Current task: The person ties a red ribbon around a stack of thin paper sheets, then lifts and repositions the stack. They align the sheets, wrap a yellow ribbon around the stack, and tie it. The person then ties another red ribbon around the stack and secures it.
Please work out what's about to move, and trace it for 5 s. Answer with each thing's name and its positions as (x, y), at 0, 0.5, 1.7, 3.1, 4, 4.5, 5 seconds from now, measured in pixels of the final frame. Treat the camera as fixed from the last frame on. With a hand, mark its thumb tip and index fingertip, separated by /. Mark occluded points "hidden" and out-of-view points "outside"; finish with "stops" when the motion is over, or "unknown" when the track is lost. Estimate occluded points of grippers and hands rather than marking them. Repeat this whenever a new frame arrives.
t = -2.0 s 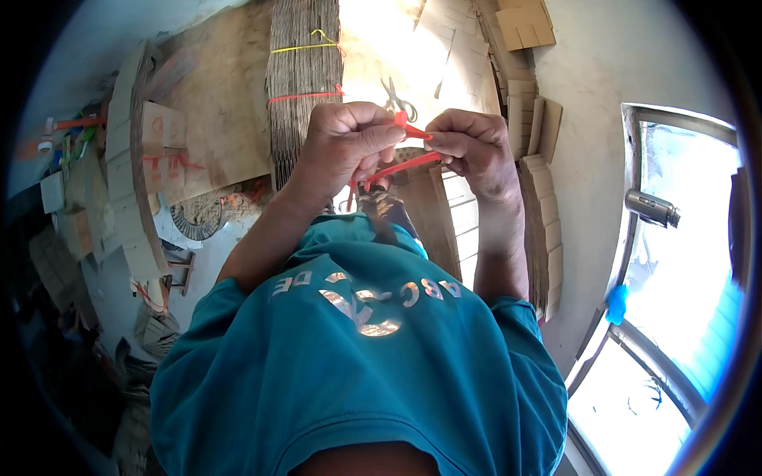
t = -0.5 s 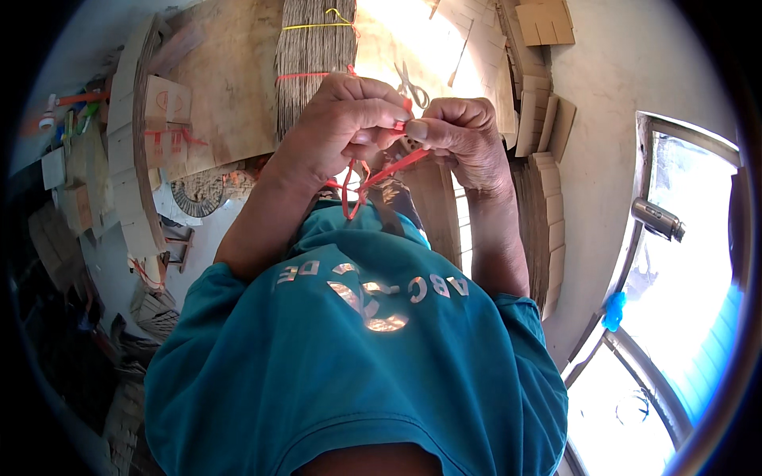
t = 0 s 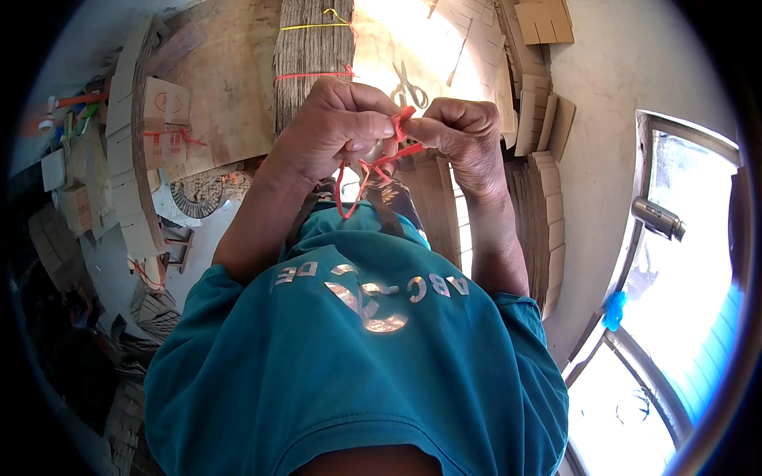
red plastic ribbon: (400, 129) (403, 130) (378, 195) (371, 160) (392, 136) (398, 154) (386, 136)
left hand: (386, 126)/(403, 118) (389, 126)/(402, 124) (361, 197)/(368, 198) (341, 132)/(350, 137) (404, 157)/(402, 157) (380, 153)/(380, 164) (370, 127)/(376, 138)
right hand: (408, 124)/(420, 141) (410, 128)/(421, 144) (386, 202)/(396, 210) (399, 182)/(391, 187) (408, 132)/(409, 129) (419, 149)/(416, 157) (394, 157)/(394, 160)

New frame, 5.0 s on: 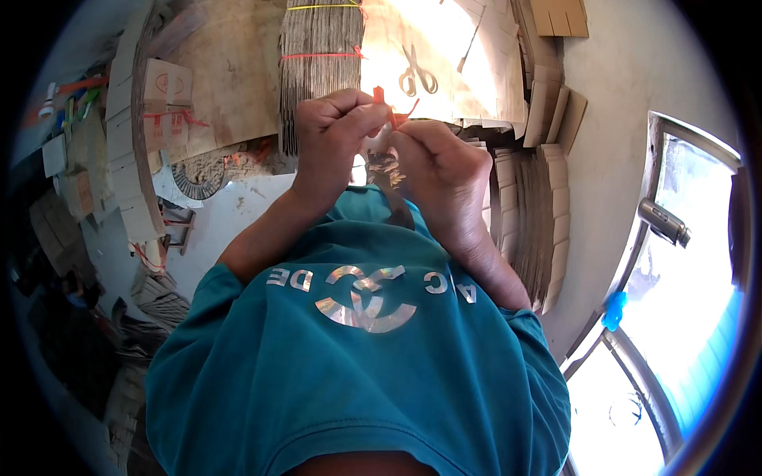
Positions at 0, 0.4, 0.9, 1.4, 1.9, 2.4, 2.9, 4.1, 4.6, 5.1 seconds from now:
red plastic ribbon: (396, 119) (403, 124) (391, 143) (400, 141) (388, 131) (377, 160) (354, 239) (285, 210) (301, 111) (147, 70)
left hand: (379, 108)/(385, 120) (387, 108)/(399, 120) (370, 131)/(391, 130) (398, 147)/(394, 141) (385, 145)/(391, 137) (376, 161)/(385, 157) (312, 224)/(324, 227) (228, 255)/(229, 261) (291, 129)/(300, 108) (158, 97)/(151, 86)
right hand: (404, 141)/(404, 144) (430, 115)/(411, 137) (402, 132)/(417, 152) (404, 136)/(426, 158) (402, 147)/(419, 157) (396, 171)/(415, 179) (381, 241)/(397, 248) (408, 165)/(394, 160) (373, 80)/(341, 92) (424, 101)/(424, 88)

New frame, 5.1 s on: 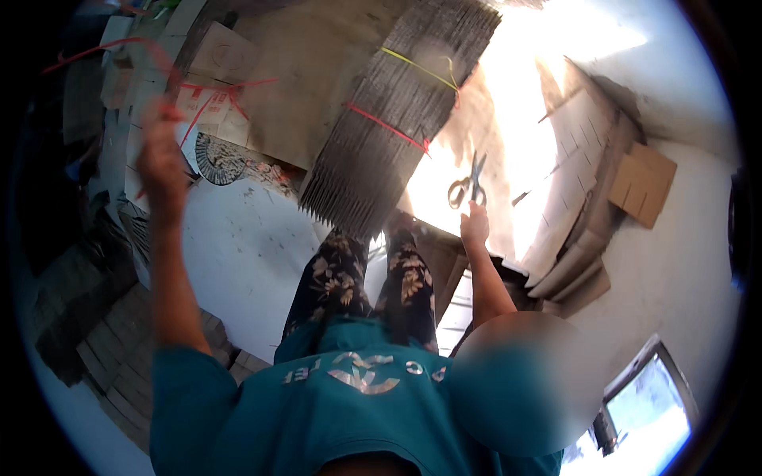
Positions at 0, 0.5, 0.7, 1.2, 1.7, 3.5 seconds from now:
red plastic ribbon: (170, 81) (271, 75) (294, 75) (351, 76) (324, 89) (179, 316)
tied bundle of cardboard sheets: (401, 107) (401, 107) (401, 107) (392, 113) (362, 120) (118, 309)
scissors: (472, 184) (492, 199) (499, 200) (502, 206) stops
left hand: (172, 127)/(170, 106) (272, 78)/(272, 73) (301, 76)/(300, 80) (352, 91)/(353, 94) (323, 95)/(322, 104) (187, 323)/(166, 306)
right hand: (462, 215)/(470, 202) (478, 214)/(481, 206) (485, 198)/(494, 192) (447, 119)/(437, 117) (427, 126)/(412, 120) unknown

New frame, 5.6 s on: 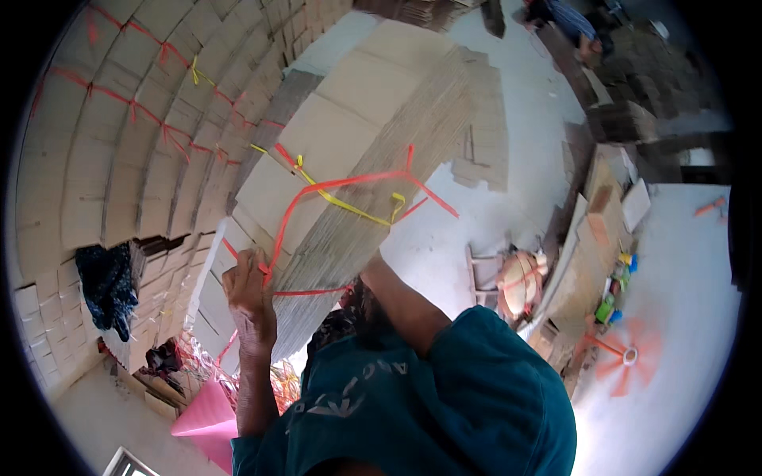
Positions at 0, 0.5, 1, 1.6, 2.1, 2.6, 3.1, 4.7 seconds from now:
red plastic ribbon: (281, 232) (264, 164) (247, 145) (208, 201) (290, 177) (334, 256) (314, 363) outside
tied bundle of cardboard sheets: (345, 184) (289, 150) (281, 142) (272, 147) (277, 143) (277, 143) (277, 143) hidden
left hand: (264, 281)/(259, 261) (258, 180)/(256, 168) (242, 157)/(241, 152) (206, 221)/(213, 221) (285, 195)/(288, 210) (257, 194)/(259, 193) (317, 293)/(323, 287) outside

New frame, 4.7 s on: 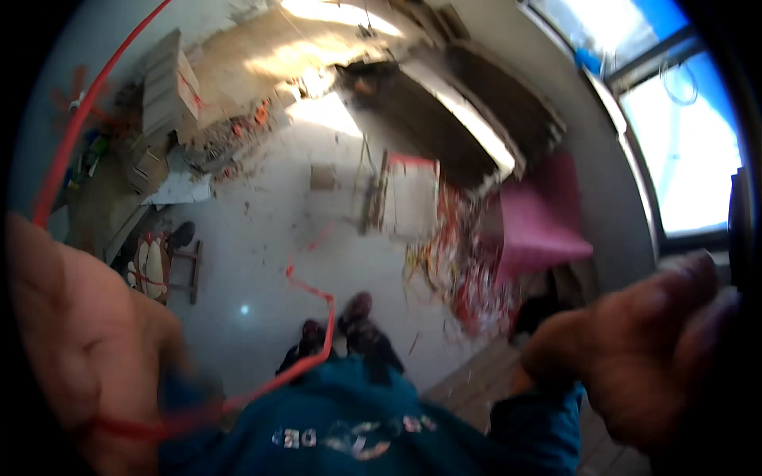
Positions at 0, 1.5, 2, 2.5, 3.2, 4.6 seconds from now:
red plastic ribbon: (226, 406) (348, 329) (356, 314) (341, 333) (343, 298) (258, 86)
yellow plastic ribbon: (361, 161) (361, 161) (350, 189) (357, 259) (460, 382) (274, 110)
left hand: (278, 369)/(272, 346) (295, 316)/(295, 314) (290, 319)/(289, 321) (294, 314)/(295, 315) (297, 276)/(299, 278) (195, 34)/(202, 35)
right hand: (586, 243)/(619, 197) (332, 256)/(337, 241) (344, 235)/(345, 232) (371, 284)/(371, 285) (470, 434)/(473, 437) (349, 105)/(347, 108)

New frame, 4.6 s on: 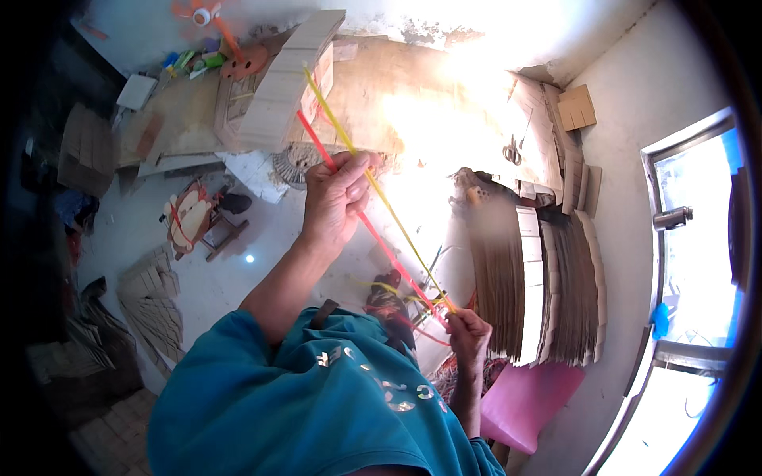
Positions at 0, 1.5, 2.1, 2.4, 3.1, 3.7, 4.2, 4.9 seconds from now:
red plastic ribbon: (391, 256) (482, 104) (433, 115) (432, 122) (445, 122) (445, 122) (445, 122) hidden
yellow plastic ribbon: (399, 226) (455, 114) (422, 113) (422, 115) (448, 109) (448, 109) (448, 109) hidden
left hand: (360, 155)/(369, 161) (374, 58)/(380, 62) (338, 84)/(342, 85) (334, 92)/(335, 95) (395, 166)/(388, 153) (434, 199)/(425, 204) (492, 210)/(493, 209) (528, 275)/(547, 277)
right hand: (452, 316)/(448, 317) (583, 122)/(584, 128) (520, 119)/(523, 124) (507, 116)/(510, 121) (470, 193)/(470, 185) (451, 226)/(456, 231) (466, 269)/(458, 283) (512, 284)/(499, 292)

